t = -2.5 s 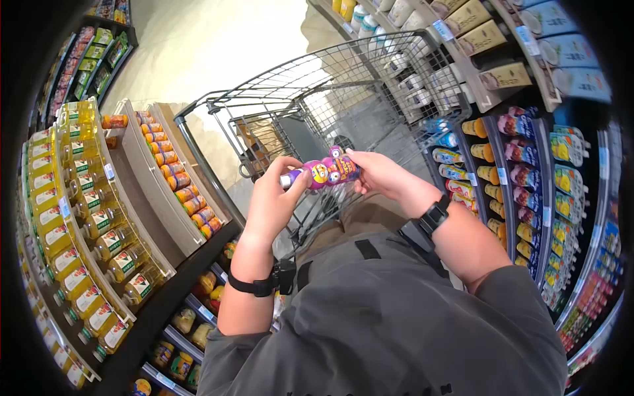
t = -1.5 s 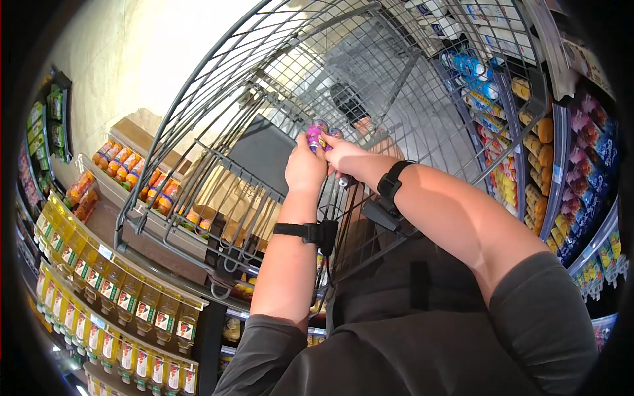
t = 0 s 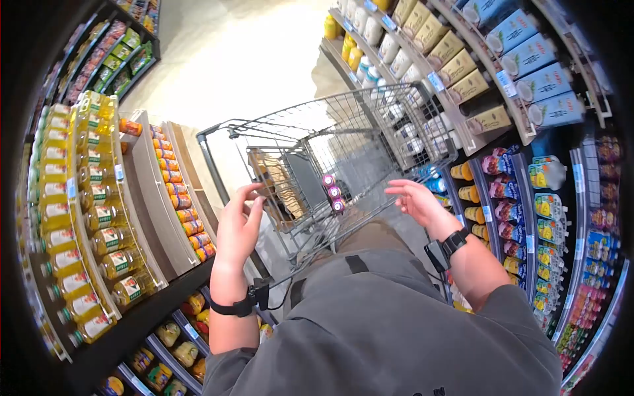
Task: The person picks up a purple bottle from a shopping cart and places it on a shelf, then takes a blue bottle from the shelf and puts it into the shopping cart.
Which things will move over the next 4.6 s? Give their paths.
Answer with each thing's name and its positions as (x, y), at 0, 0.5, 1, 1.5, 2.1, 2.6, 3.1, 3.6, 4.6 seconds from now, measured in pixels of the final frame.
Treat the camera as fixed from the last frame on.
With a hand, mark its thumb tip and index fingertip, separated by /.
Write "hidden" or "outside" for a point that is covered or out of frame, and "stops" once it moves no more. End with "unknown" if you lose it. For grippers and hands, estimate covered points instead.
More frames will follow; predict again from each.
purple drink bottle: hidden (606, 221) (606, 221) (606, 221) (606, 221) (606, 221) (602, 216) (608, 230) (541, 302)
left hand: (260, 202)/(259, 188) (248, 240)/(250, 227) (383, 231)/(387, 217) (517, 256)/(520, 247) (552, 250)/(557, 241) (601, 223)/(607, 213) (596, 222)/(604, 204) (597, 238)/(612, 224) (553, 292)/(555, 276)
right hand: (401, 191)/(390, 183) (433, 263)/(428, 254) (472, 307)/(469, 298) (507, 323)/(507, 315) (539, 303)/(541, 293) (585, 268)/(596, 247) (592, 254)/(605, 234) (589, 276)/(604, 248) (525, 318)/(524, 295)

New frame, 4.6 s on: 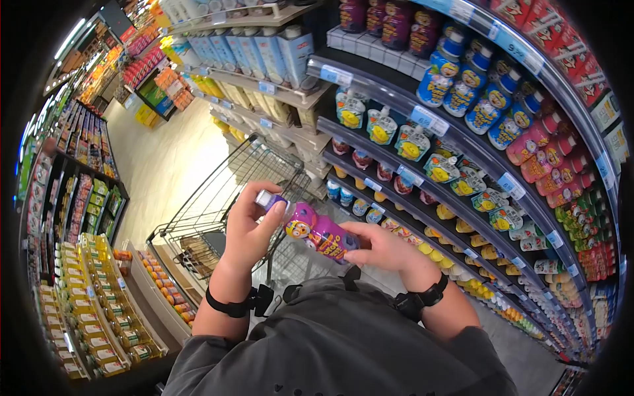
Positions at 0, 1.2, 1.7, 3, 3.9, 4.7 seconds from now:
purple drink bottle: (309, 228) (184, 290) (202, 235) (236, 229) (234, 233) (234, 233)
left hand: (283, 207)/(280, 191) (168, 293)/(168, 290) (195, 234)/(191, 236) (236, 232)/(232, 235) (164, 261)/(164, 257) (160, 269)/(160, 262)
right hand: (343, 258)/(331, 234) (200, 277)/(203, 285) (216, 231)/(219, 233) (232, 234)/(236, 235) (233, 224)/(233, 224) (271, 271)/(271, 265)

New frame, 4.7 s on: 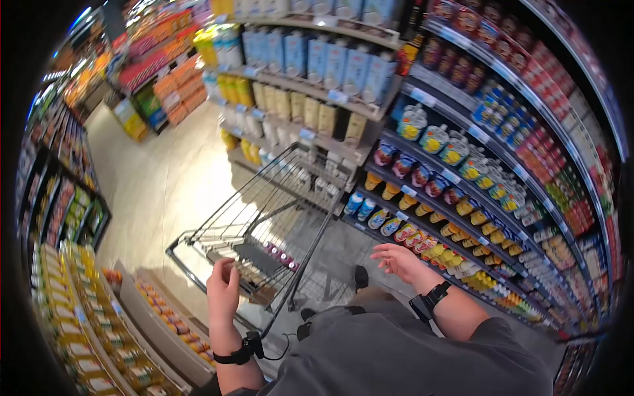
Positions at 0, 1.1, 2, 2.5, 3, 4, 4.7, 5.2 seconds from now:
blue drink bottle: (487, 105) (487, 105) (486, 107) (485, 110) (488, 145) (381, 203) (253, 254) (266, 236)
left hand: (235, 269)/(233, 262) (453, 172)/(450, 165) (484, 112)/(479, 96) (487, 121)/(484, 101) (500, 160)/(490, 136) (357, 190)/(349, 184) (230, 261)/(228, 260) (254, 237)/(253, 237)
right hand: (382, 251)/(375, 248) (503, 224)/(498, 218) (500, 136)/(498, 114) (502, 138)/(498, 116) (498, 177)/(493, 154) (412, 213)/(392, 201) (277, 242)/(270, 238) (278, 220)/(272, 225)

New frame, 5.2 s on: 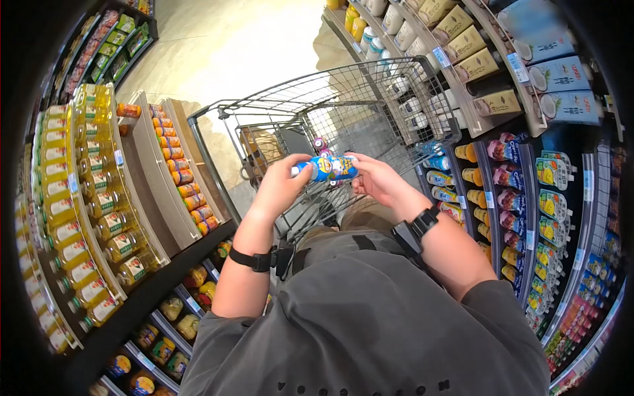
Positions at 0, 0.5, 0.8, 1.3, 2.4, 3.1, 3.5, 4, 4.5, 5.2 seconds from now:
blue drink bottle: (327, 168) (342, 167) (347, 166) (347, 165) (344, 169) (344, 169) hidden hidden hidden hidden
left hand: (311, 170)/(310, 163) (346, 167)/(338, 160) (355, 172)/(343, 167) (352, 171)/(343, 168) (258, 196)/(255, 185) (297, 219)/(298, 204) (406, 233)/(406, 219) (495, 296)/(500, 286) (529, 291)/(533, 283) (603, 273)/(611, 266)
right hand: (354, 160)/(342, 156) (346, 167)/(342, 167) (344, 172)/(341, 173) (345, 170)/(342, 170) (397, 168)/(389, 161) (438, 252)/(434, 240) (467, 294)/(466, 285) (473, 331)/(475, 324) (508, 330)/(512, 322) (582, 309)/(598, 298)

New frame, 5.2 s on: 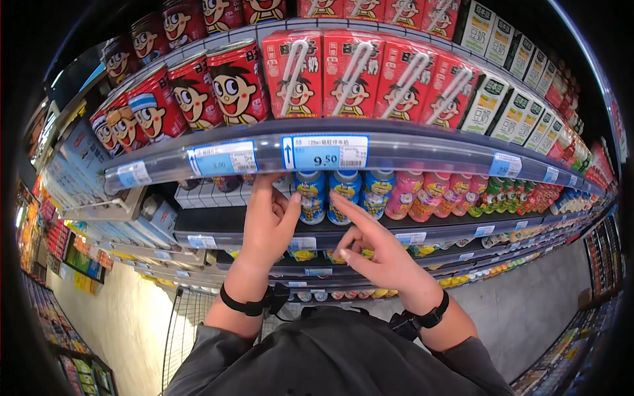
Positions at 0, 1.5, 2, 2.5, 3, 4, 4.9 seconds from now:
blue drink bottle: (310, 196) (350, 364) (309, 390) outside outside (224, 378) (236, 371)
left hand: (297, 198)/(287, 175) (370, 374)/(356, 360) outside outside outside (210, 382)/(213, 385) (231, 372)/(232, 378)
right hand: (346, 254)/(336, 204) (364, 387)/(349, 365) outside/(328, 388) outside outside (221, 371)/(224, 373) (230, 374)/(235, 371)

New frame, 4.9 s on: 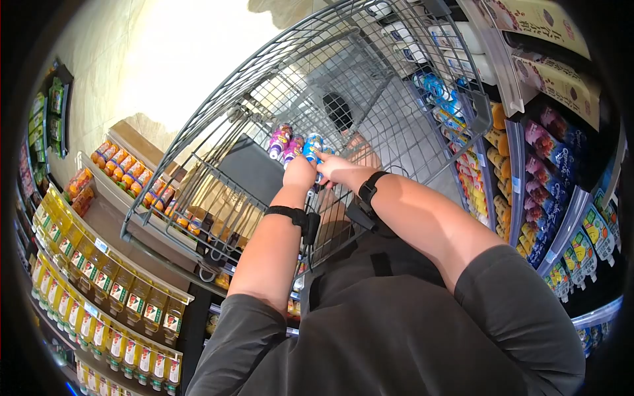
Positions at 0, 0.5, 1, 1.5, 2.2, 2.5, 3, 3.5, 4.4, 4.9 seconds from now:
blue drink bottle: (587, 332) (587, 332) (587, 332) (587, 332) (587, 332) (587, 332) (587, 332) (587, 332) (580, 337) (578, 343)
left hand: (314, 161)/(305, 166) (296, 172)/(293, 165) (211, 316)/(202, 303) (226, 340)/(222, 330) (392, 368)/(401, 360) (469, 359)/(479, 352) (505, 345)/(512, 340) (534, 354)/(543, 351) (581, 342)/(587, 336) (572, 346)/(584, 347)
right hand: (314, 166)/(314, 155) (341, 153)/(338, 149) (358, 227)/(365, 239) (409, 323)/(406, 329) (457, 331)/(454, 324) (480, 330)/(480, 325) (500, 329)/(502, 325) (518, 345)/(524, 342) (562, 356)/(578, 355) (555, 358)/(569, 360)

